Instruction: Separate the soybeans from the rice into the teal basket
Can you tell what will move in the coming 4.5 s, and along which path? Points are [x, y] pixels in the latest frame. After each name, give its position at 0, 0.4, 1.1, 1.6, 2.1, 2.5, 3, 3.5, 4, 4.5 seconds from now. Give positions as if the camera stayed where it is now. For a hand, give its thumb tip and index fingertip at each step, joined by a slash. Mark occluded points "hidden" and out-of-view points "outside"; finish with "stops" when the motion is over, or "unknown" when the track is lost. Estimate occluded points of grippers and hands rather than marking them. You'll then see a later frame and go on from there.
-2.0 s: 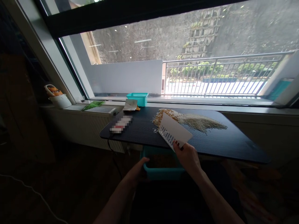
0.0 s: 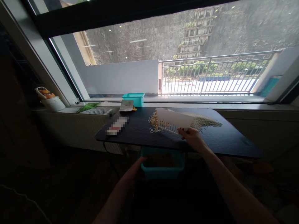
white slotted plastic scraper: [173, 121] [171, 121] [172, 123] [172, 124] [167, 122] [166, 125] [189, 139] [181, 118] [166, 117] [161, 120]
teal basket with soybeans: [162, 163] [162, 163] [162, 163] [162, 163] [164, 166] [162, 165] [169, 169] [163, 169] stops
right hand: [178, 129]/[179, 132] [174, 128]/[176, 132] [176, 129]/[178, 132] [176, 130]/[177, 132] [173, 129]/[174, 132] [173, 131]/[174, 134] [196, 147]/[195, 147] [185, 124]/[185, 128] [173, 122]/[173, 125] [169, 125]/[169, 127]

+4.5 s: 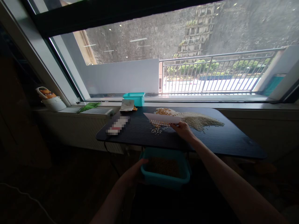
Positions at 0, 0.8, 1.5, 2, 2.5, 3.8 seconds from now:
white slotted plastic scraper: [162, 119] [169, 122] [173, 123] [177, 132] [152, 129] [148, 137]
teal basket with soybeans: [165, 169] [165, 168] [164, 168] [165, 168] [155, 164] [139, 166]
left hand: [147, 159]/[151, 159] [147, 159]/[152, 160] [147, 159]/[152, 162] [147, 159]/[152, 163] [138, 155]/[142, 158] [121, 160]/[128, 165]
right hand: [170, 124]/[171, 127] [177, 126]/[178, 129] [180, 129]/[182, 132] [185, 137]/[186, 140] [161, 133]/[160, 134] [157, 141]/[154, 140]

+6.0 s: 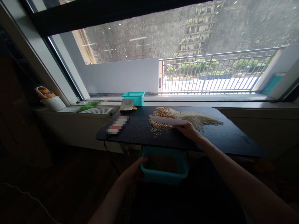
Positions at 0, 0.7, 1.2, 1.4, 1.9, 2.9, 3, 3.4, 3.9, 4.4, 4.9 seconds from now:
white slotted plastic scraper: [168, 121] [184, 124] [182, 148] [175, 142] [179, 123] [160, 119] [159, 120] [150, 136] [163, 120] [164, 123] [160, 137]
teal basket with soybeans: [164, 166] [168, 166] [163, 168] [154, 166] [149, 163] [150, 162] [150, 163] [146, 163] [152, 164] stops
left hand: [147, 158]/[151, 159] [149, 155]/[153, 158] [143, 157]/[150, 160] [134, 157]/[142, 162] [130, 155]/[137, 159] [132, 155]/[138, 158] [131, 155]/[137, 159] [128, 156]/[133, 158] [133, 156]/[140, 159] stops
right hand: [174, 126]/[180, 132] [189, 132]/[190, 135] [188, 153]/[185, 154] [181, 150]/[178, 150] [181, 134]/[182, 136] [167, 126]/[170, 130] [166, 127]/[168, 131] [157, 141]/[157, 143] [170, 127]/[171, 130] [170, 131]/[171, 134] [167, 142]/[165, 141]

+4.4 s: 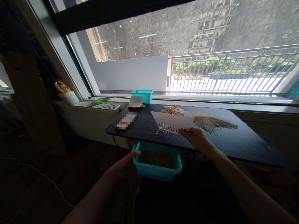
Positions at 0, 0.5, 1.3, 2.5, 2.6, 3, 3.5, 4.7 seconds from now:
white slotted plastic scraper: [173, 123] [168, 135] [196, 122] [196, 123] [195, 123] [201, 127] [195, 141] [200, 121]
teal basket with soybeans: [158, 162] [158, 162] [173, 164] [176, 164] [175, 164] [174, 163] [174, 164] [169, 162]
left hand: [140, 151]/[145, 157] [140, 151]/[145, 156] [157, 153]/[159, 157] [160, 150]/[162, 155] [159, 150]/[162, 155] [157, 150]/[160, 155] [156, 150]/[160, 154] [152, 151]/[156, 155]
right hand: [180, 130]/[180, 133] [176, 141]/[174, 141] [202, 128]/[200, 130] [204, 130]/[201, 131] [205, 130]/[201, 131] [208, 135]/[206, 136] [202, 152]/[200, 150] [205, 130]/[203, 131]

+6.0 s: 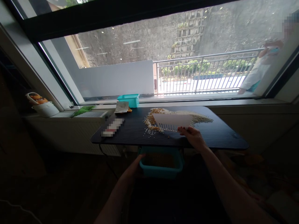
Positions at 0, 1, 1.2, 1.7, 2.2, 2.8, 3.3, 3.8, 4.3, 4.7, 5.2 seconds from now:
white slotted plastic scraper: [172, 123] [192, 138] [184, 136] [171, 119] [170, 120] [170, 121] [170, 121] [177, 128] [167, 121] [168, 121] [165, 122]
right hand: [179, 128]/[179, 130] [197, 148]/[197, 148] [190, 144]/[189, 144] [177, 123]/[177, 126] [175, 125]/[176, 128] [175, 126]/[175, 128] [177, 126]/[176, 129] [183, 137]/[182, 139] [174, 126]/[174, 128] stops

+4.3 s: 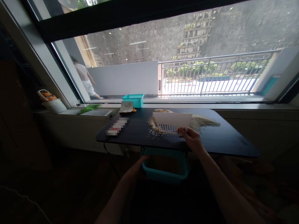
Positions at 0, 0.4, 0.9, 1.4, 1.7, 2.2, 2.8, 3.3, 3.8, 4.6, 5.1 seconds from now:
white slotted plastic scraper: [172, 123] [173, 123] [170, 123] [169, 124] [169, 124] [168, 124] [180, 122] [179, 122] [177, 123] [175, 124] [174, 123]
right hand: [179, 128]/[178, 130] [180, 128]/[179, 131] [178, 129]/[177, 131] [177, 130]/[175, 131] [178, 129]/[176, 131] [178, 130]/[177, 131] [185, 126]/[184, 130] [184, 128]/[183, 130] [184, 128]/[182, 131] stops

